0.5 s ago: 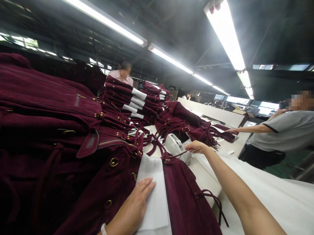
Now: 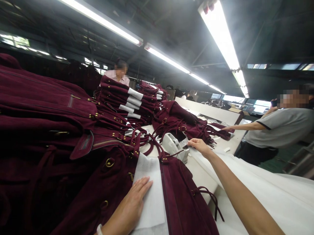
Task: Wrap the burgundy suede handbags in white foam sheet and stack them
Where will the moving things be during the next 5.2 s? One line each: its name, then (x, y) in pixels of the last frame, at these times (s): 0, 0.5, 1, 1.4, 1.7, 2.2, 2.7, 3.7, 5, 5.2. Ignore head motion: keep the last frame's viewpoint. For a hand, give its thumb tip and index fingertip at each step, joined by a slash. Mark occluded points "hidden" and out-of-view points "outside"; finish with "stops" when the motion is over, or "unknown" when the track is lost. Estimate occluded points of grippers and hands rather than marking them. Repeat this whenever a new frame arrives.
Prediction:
piece of clear tape: (184, 143) (187, 151) (189, 168) (151, 230) (145, 231) (148, 233) (150, 234) (156, 230) stops
left hand: (137, 200)/(153, 183) (137, 199)/(153, 183) (140, 200)/(153, 184) (152, 208)/(153, 185) (152, 208)/(153, 185) (152, 209)/(153, 185) (152, 210)/(153, 186) (149, 208)/(152, 185) stops
right hand: (186, 142)/(188, 146) (188, 152)/(190, 158) (191, 166)/(191, 167) (158, 216)/(158, 217) (151, 215)/(153, 221) (153, 221)/(156, 216) (155, 222)/(159, 217) (196, 160)/(196, 158) (180, 147)/(182, 147) unknown

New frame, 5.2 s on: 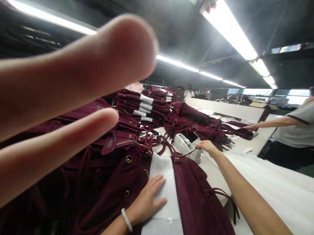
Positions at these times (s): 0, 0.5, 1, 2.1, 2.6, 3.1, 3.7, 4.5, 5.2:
piece of clear tape: (170, 221) (170, 221) (170, 221) (170, 221) (170, 221) (170, 221) (170, 221) (170, 221) (172, 228)
piece of clear tape: (196, 144) (199, 145) (199, 150) (157, 213) (157, 213) (155, 219) (152, 219) (157, 218) (158, 229)
left hand: (164, 202)/(167, 181) (163, 198)/(166, 180) (163, 197)/(166, 180) (159, 197)/(166, 182) (158, 197)/(166, 182) (158, 198)/(166, 183) (159, 197)/(166, 183) (148, 198)/(158, 189) (80, 228)/(85, 216)

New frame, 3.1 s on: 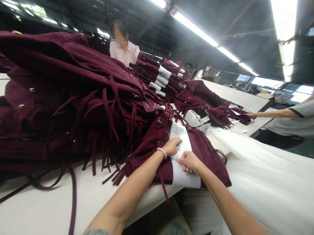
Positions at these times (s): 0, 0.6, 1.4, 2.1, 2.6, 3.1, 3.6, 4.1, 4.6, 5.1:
burgundy suede handbag with white foam band: (184, 154) (184, 154) (184, 154) (184, 154) (183, 156) (177, 154) (178, 153) (176, 153) (182, 154) (182, 155)
piece of clear tape: (189, 159) (189, 159) (189, 159) (193, 163) (196, 166) (189, 162) (191, 161) (190, 160) hidden hidden
piece of clear tape: (177, 159) (177, 157) (179, 158) (182, 162) (185, 165) (178, 161) (180, 160) (179, 159) hidden hidden
left hand: (178, 149)/(183, 141) (178, 149)/(183, 141) (173, 147)/(180, 143) (143, 150)/(138, 148) (155, 146)/(146, 141) (161, 148)/(154, 143) (159, 139)/(156, 140) (157, 144)/(158, 144) (152, 143)/(155, 148) (150, 146)/(143, 147)
right hand: (178, 160)/(182, 159) (183, 164)/(177, 155) (187, 146)/(184, 140) (174, 152)/(172, 143) (211, 147)/(210, 143) (210, 150)/(210, 153) (210, 150)/(211, 153) (213, 152)/(213, 152) (213, 150)/(209, 151) (214, 153)/(218, 156)

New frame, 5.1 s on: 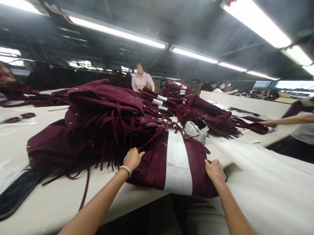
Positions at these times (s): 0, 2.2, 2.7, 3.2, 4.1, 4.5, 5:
burgundy suede handbag with white foam band: (178, 163) (186, 166) (187, 172) (190, 172) (191, 178) (192, 176) (191, 167)
left hand: (143, 152)/(138, 154) (228, 169)/(223, 159) (224, 172)/(222, 167) (212, 182)/(215, 179) (163, 170)/(156, 166) (160, 169)/(154, 161) (168, 136)/(168, 136)

